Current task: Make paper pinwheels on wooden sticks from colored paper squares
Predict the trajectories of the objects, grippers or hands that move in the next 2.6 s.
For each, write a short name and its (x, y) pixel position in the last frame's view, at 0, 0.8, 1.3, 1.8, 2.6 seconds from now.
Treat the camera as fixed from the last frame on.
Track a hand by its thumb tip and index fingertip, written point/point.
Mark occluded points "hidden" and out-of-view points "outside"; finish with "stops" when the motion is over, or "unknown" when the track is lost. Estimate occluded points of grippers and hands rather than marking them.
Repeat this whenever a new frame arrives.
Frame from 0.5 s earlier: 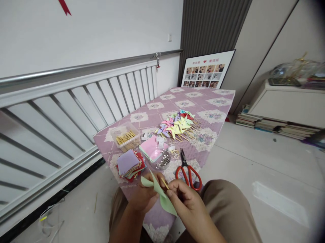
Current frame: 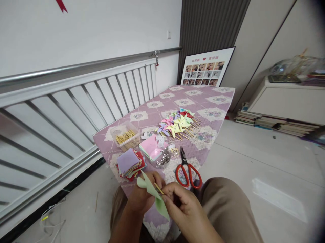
light green paper pinwheel: (153, 192) (151, 192) (150, 191) (150, 190) (160, 179)
left hand: (153, 190)/(152, 191) (153, 188)/(151, 191) (153, 188)/(150, 191) (154, 185)/(150, 189) (158, 178)/(156, 175)

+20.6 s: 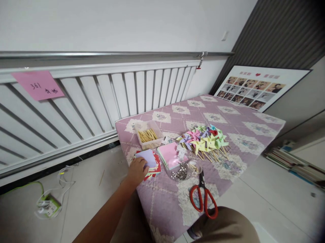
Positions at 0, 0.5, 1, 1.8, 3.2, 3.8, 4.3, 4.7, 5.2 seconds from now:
lavender paper square: (146, 159) (147, 160) (161, 178) (174, 190) (168, 196) (163, 189) stops
left hand: (147, 166)/(148, 164) (141, 158)/(144, 158) (149, 183)/(156, 181) (160, 189)/(164, 189) (169, 192)/(170, 191) (164, 186)/(165, 185) (165, 187)/(165, 185) (165, 187)/(165, 186) (167, 189)/(166, 186)

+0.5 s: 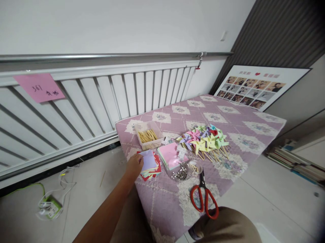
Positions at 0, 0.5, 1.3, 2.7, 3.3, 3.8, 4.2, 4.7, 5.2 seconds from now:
lavender paper square: (147, 160) (161, 178) (174, 190) (168, 196) (163, 189) stops
left hand: (141, 159)/(144, 159) (149, 183)/(156, 181) (161, 189)/(164, 189) (169, 192)/(170, 191) (164, 186)/(165, 185) (165, 187)/(165, 185) (165, 187)/(165, 186) (167, 189)/(166, 186) (168, 192)/(166, 186)

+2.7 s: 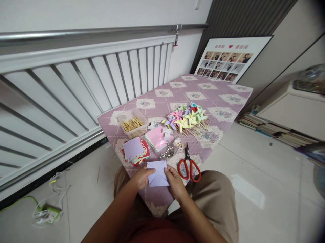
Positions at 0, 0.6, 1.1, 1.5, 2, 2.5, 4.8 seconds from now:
lavender paper square: (158, 173) (153, 169) (152, 168) (152, 167) (154, 168) (154, 167) (160, 173)
right hand: (165, 169)/(162, 167) (163, 180)/(163, 175) (158, 179)/(154, 177) (159, 177)/(156, 177) (160, 174)/(159, 178) (160, 174)/(159, 178) (158, 172)/(157, 167)

